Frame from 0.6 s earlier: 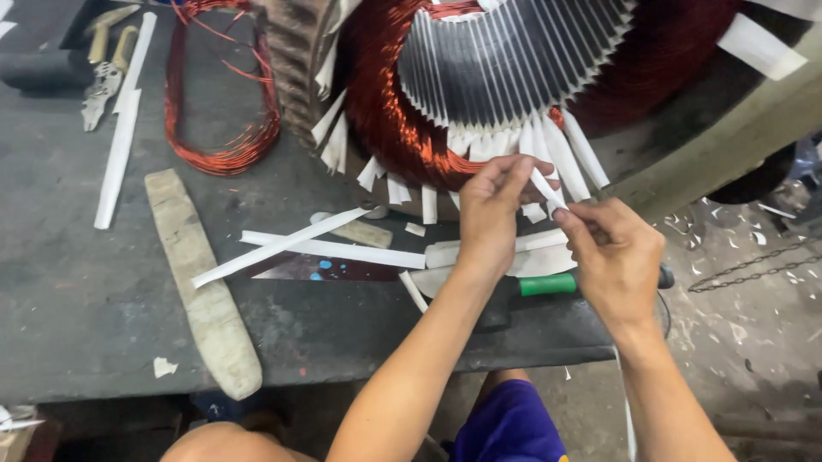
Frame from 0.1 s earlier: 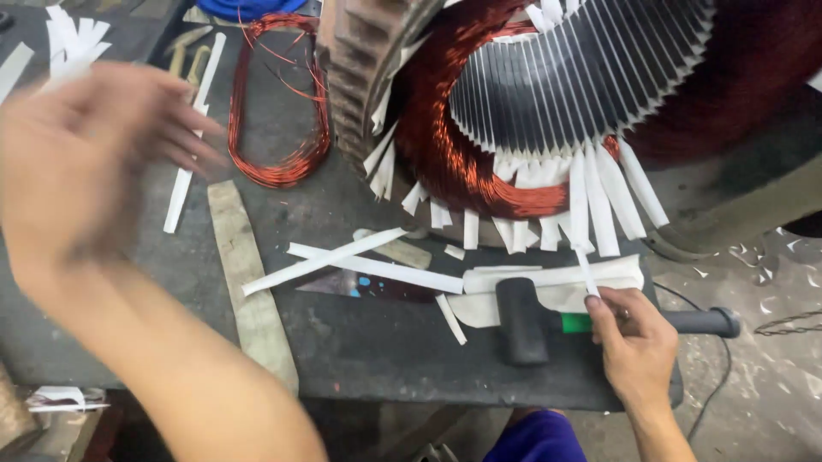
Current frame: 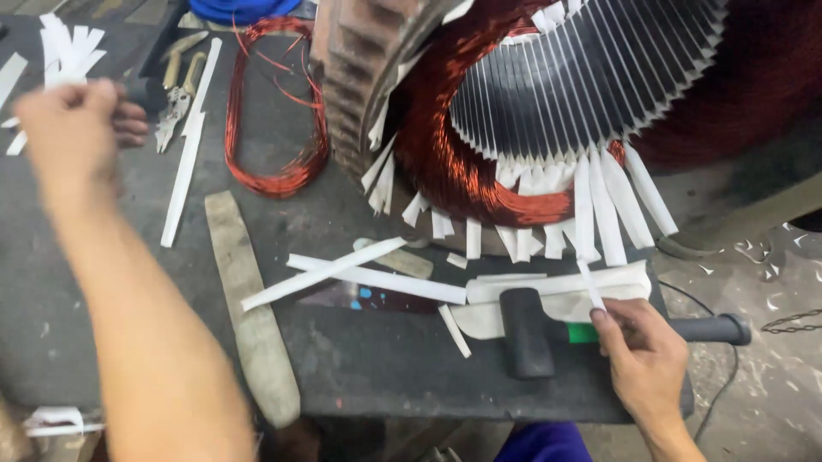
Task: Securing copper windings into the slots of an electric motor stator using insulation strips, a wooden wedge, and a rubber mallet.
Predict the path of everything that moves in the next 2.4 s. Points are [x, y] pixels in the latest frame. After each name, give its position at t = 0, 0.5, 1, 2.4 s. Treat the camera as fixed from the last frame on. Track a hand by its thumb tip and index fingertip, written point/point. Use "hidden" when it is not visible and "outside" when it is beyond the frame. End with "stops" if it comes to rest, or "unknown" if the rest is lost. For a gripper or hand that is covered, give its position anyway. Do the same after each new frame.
long white insulation strip: [596, 298] [605, 305] [610, 383] [661, 371]
metal snips with yellowish handles: [177, 92] [172, 92] [185, 373] [810, 156]
left hand: [118, 102]/[133, 103] [148, 150]/[141, 151] [130, 243]/[104, 278] [645, 242]/[644, 246]
right hand: [600, 311]/[601, 307] [610, 315]/[608, 315] [580, 344]/[561, 331] [771, 250]/[779, 177]

